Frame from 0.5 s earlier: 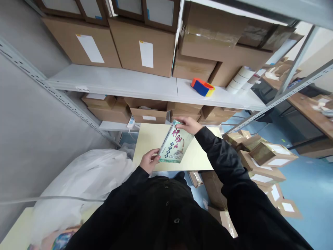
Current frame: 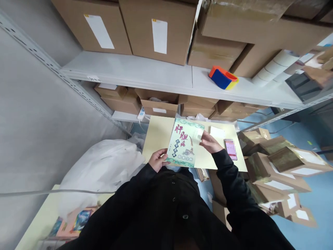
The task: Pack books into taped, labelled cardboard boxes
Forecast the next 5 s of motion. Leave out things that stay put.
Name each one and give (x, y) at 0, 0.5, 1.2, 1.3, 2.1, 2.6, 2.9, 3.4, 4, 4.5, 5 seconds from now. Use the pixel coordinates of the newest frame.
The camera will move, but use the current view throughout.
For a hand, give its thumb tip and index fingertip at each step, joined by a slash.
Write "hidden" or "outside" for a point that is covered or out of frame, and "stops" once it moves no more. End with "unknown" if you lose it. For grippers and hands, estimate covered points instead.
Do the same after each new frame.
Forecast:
green paperback book with red Chinese title: (185, 142) (172, 139) (158, 131) (157, 130) (157, 126) stops
orange and blue tape dispenser: (224, 78) (224, 78) (224, 78) (224, 78) (224, 78) (232, 88) (218, 137) (212, 146) stops
left hand: (168, 156)/(168, 151) (160, 151)/(158, 145) (150, 139)/(149, 136) (150, 139)/(149, 136) (224, 88)/(218, 86) (236, 94)/(223, 86) (215, 143)/(210, 136) (207, 152)/(205, 146) (199, 152)/(197, 147) (144, 172)/(139, 167) (132, 186)/(133, 167)
right hand: (200, 143)/(195, 131) (178, 146)/(181, 137) unknown

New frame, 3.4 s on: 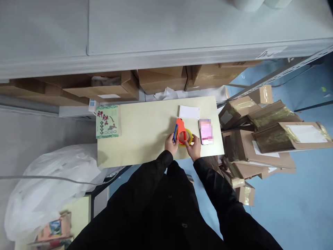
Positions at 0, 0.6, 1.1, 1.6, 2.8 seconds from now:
white foam wrapping sheet: hidden hidden hidden (87, 173) (53, 190)
left hand: (177, 141)/(175, 133) (162, 147)/(161, 140) (90, 187)/(85, 181) (94, 193)/(92, 174) (13, 184)/(13, 171)
right hand: (185, 141)/(192, 135) (186, 143)/(191, 135) (116, 169)/(116, 167) (92, 176)/(99, 175) (31, 218)/(62, 171)

